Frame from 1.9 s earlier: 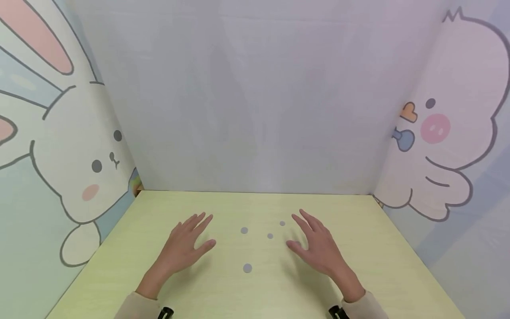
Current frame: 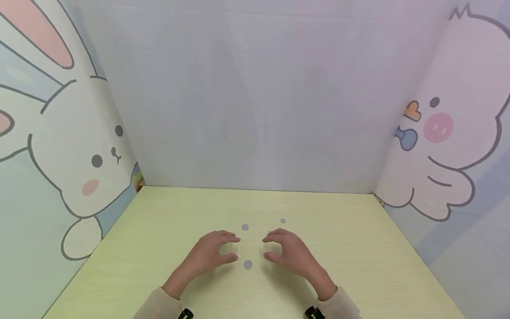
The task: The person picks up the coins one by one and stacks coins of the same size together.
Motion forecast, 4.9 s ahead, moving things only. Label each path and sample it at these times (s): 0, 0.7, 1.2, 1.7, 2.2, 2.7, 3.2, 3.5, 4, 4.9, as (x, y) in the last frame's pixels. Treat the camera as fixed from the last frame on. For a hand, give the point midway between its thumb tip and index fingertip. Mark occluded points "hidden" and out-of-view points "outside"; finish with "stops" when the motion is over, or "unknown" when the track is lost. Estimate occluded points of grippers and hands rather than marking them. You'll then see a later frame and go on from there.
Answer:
large silver coin: (248, 264) (248, 264) (248, 264) (248, 264) (248, 264) (247, 264) (241, 259) (237, 257) (229, 255) (223, 252)
left hand: (237, 252) (240, 258) (237, 262) (239, 266) (241, 268) (242, 267) (237, 263) (233, 261) (226, 258) (219, 255)
right hand: (265, 252) (260, 261) (254, 263) (252, 266) (253, 268) (250, 266) (244, 263) (240, 261) (232, 258) (225, 255)

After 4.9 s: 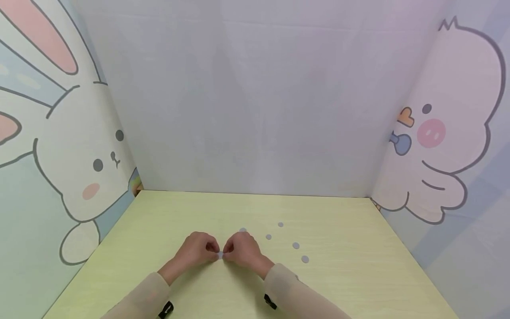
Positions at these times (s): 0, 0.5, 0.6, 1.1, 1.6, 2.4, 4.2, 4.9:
right hand: (223, 259) (221, 258) (223, 258) (241, 237) (245, 232) (244, 235) stops

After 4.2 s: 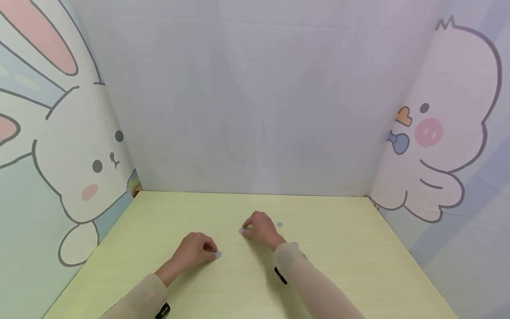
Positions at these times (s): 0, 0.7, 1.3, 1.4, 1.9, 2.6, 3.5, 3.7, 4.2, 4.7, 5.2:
large silver coin: (241, 230) (241, 231) (241, 233) (241, 234) (241, 241) (238, 242) (238, 245) (237, 246) (238, 246) (239, 246) (235, 248)
right hand: (241, 234) (241, 234) (242, 236) (243, 237) (244, 239) (238, 246) (237, 249) (237, 248) (237, 249) (240, 250) (236, 252)

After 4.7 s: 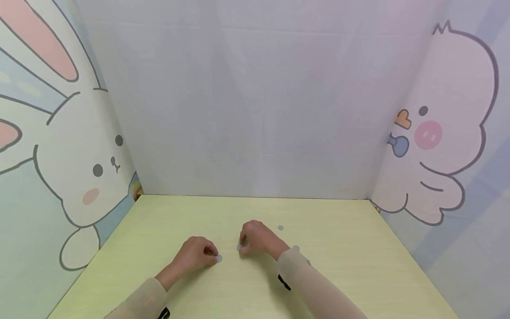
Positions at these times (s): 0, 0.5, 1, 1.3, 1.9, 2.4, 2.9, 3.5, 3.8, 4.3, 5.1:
large silver coin: (239, 247) (235, 250) (227, 255) (222, 257) (219, 258) stops
right hand: (240, 252) (236, 253) (228, 258) (223, 260) (219, 262) stops

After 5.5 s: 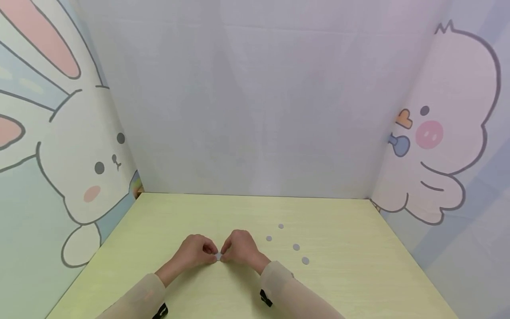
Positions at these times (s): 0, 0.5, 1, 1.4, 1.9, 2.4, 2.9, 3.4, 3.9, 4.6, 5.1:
right hand: (220, 262) (219, 262) (223, 259) (232, 256) (243, 248) (258, 239) (270, 237) (273, 238) (272, 241) stops

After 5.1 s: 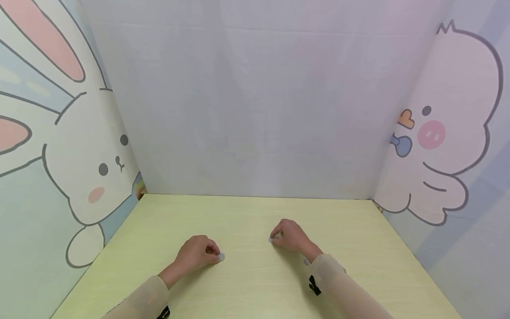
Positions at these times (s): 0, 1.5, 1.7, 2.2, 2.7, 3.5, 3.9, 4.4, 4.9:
small silver coin: (271, 240) (270, 245) (270, 246) (268, 248) (266, 251) (259, 255) (255, 258) stops
right hand: (272, 244) (270, 249) (270, 250) (269, 252) (267, 255) (260, 260) (255, 262) stops

